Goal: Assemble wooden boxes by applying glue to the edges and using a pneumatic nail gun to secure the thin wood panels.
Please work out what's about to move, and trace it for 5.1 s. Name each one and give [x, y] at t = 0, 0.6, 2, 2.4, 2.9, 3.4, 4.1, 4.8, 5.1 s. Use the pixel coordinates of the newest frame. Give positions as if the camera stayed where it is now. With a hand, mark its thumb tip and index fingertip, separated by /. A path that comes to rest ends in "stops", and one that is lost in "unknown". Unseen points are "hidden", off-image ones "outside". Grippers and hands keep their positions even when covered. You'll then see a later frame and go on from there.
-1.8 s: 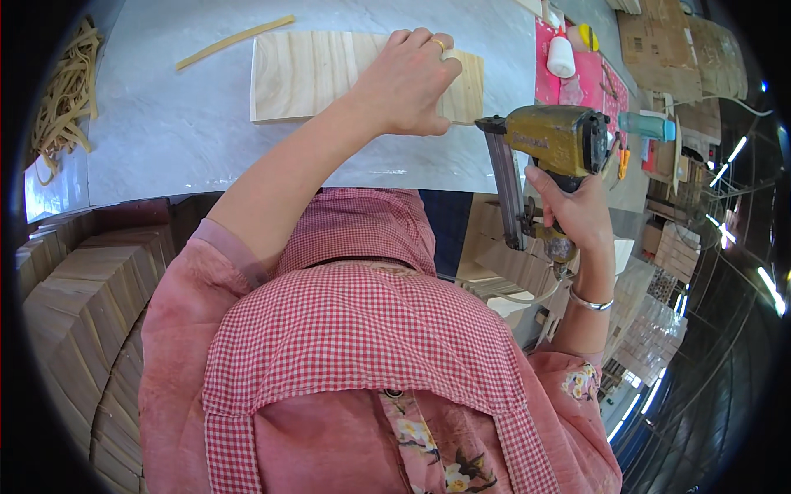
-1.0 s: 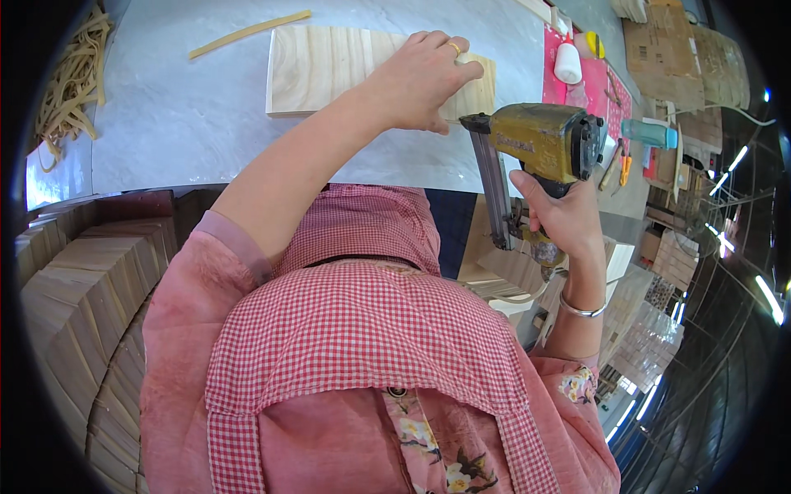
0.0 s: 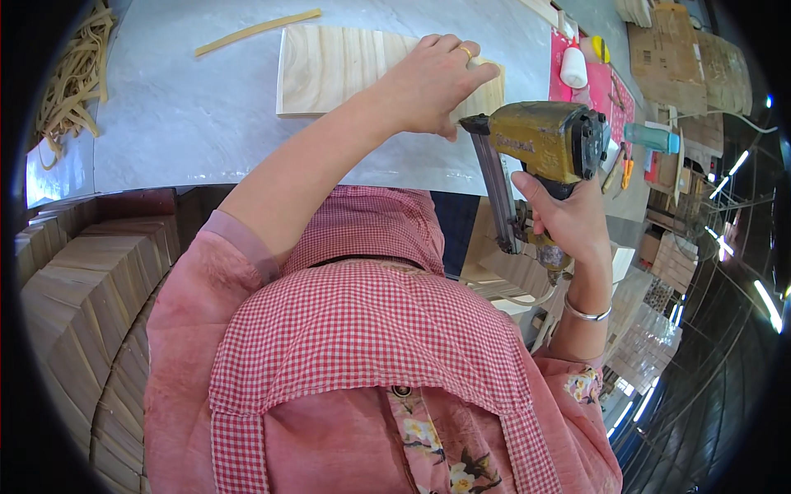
rectangular wooden box: [391, 73] [388, 77] [429, 73] [427, 67] [433, 77] [467, 76] [450, 73] [440, 69] [429, 61]
yellow pneumatic nail gun: hidden [543, 174] [467, 143] [463, 138] [536, 202] [520, 237] [504, 234] [505, 236] [513, 231]
left hand: [440, 128]/[490, 71] [302, 106]/[320, 24] [357, 117]/[376, 28] [358, 118]/[380, 27] [387, 180]/[376, 124] [455, 13]/outside outside outside outside

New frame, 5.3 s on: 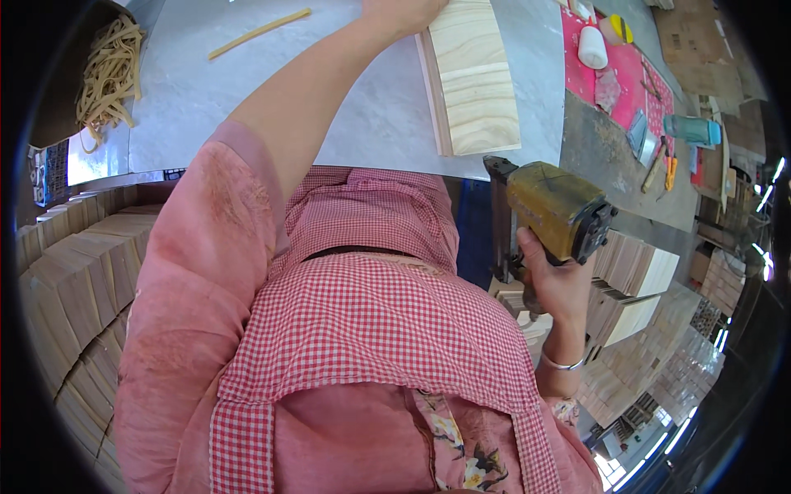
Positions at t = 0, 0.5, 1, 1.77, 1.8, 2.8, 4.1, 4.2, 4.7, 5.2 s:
rectangular wooden box: [470, 70] [487, 88] [460, 65] [462, 66] [463, 67] [398, 89] [409, 84] [410, 83] [414, 79] [409, 83]
yellow pneumatic nail gun: [548, 221] [561, 204] [548, 196] [532, 195] [532, 195] [567, 171] [516, 164] [509, 163] [498, 156] [497, 155]
left hand: outside outside outside outside outside [323, 126]/[293, 76] [372, 123]/[384, 63] [372, 122]/[385, 65] [377, 123]/[387, 69] [359, 132]/[367, 60]
right hand: [520, 229]/[533, 209] [541, 219]/[551, 201] [522, 218]/[535, 192] [507, 217]/[520, 188] [507, 218]/[519, 189] [547, 180]/[555, 188] [499, 185]/[514, 166] [491, 185]/[507, 165] [478, 180]/[495, 158] [474, 182]/[494, 157]

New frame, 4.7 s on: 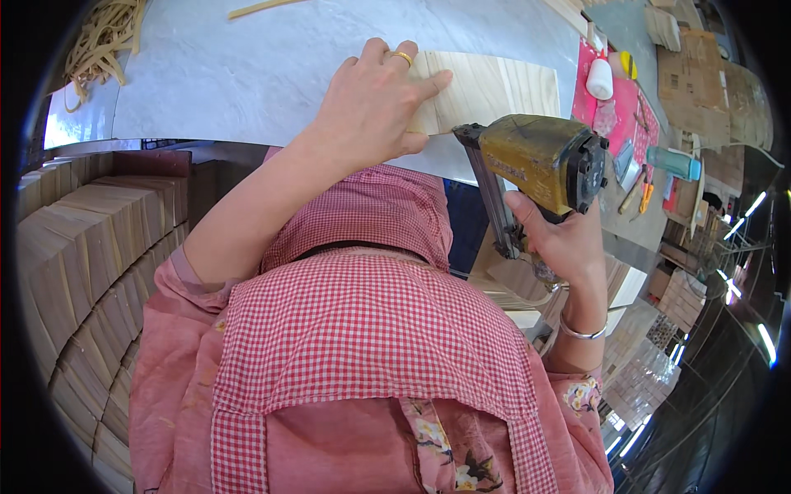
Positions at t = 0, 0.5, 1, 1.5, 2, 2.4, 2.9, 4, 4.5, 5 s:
rectangular wooden box: [467, 90] [466, 93] [456, 91] [457, 85] [440, 73] [443, 71] [479, 94] [483, 101] [482, 104] [466, 95]
yellow pneumatic nail gun: [531, 180] [535, 180] [489, 181] [491, 178] [487, 132] [518, 129] [600, 159] [597, 167] stops
left hand: [414, 121]/[440, 72] [395, 125]/[431, 60] [381, 142]/[400, 55] [384, 142]/[382, 46] [389, 137]/[364, 47] [359, 125]/[354, 75] [374, 86]/[382, 59] [356, 74]/[360, 66] [354, 79]/[360, 72] [340, 65]/[350, 51]
right hand: [512, 198]/[526, 180] [511, 200]/[529, 181] [463, 207]/[484, 177] [465, 204]/[486, 177] [459, 158]/[485, 137] [489, 154]/[512, 135] [586, 172]/[601, 168] [534, 103]/[527, 104] [531, 111]/[533, 110] [531, 104]/[531, 101]

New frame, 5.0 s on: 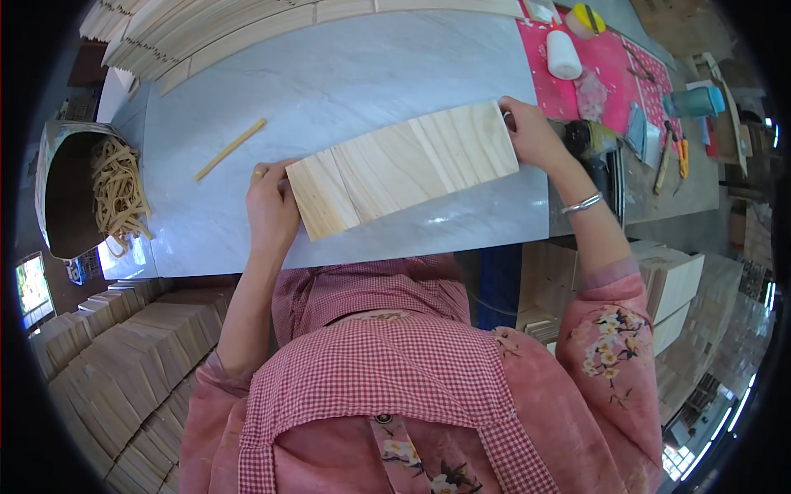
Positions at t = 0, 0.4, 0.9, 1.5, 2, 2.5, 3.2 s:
rectangular wooden box: [405, 165] [407, 168] [404, 168] [405, 168] [405, 166] [369, 164] [372, 174]
left hand: [293, 185]/[297, 168] [312, 219]/[316, 213] [314, 222]/[319, 218] [301, 215]/[300, 198] [320, 215]/[313, 183] [276, 197]/[273, 166] [272, 182]/[276, 184]
right hand: [500, 127]/[498, 123] [511, 160]/[505, 163] [509, 163]/[507, 170] [522, 165]/[515, 167] [513, 165]/[511, 163] [492, 217]/[488, 185] [485, 165]/[483, 159]

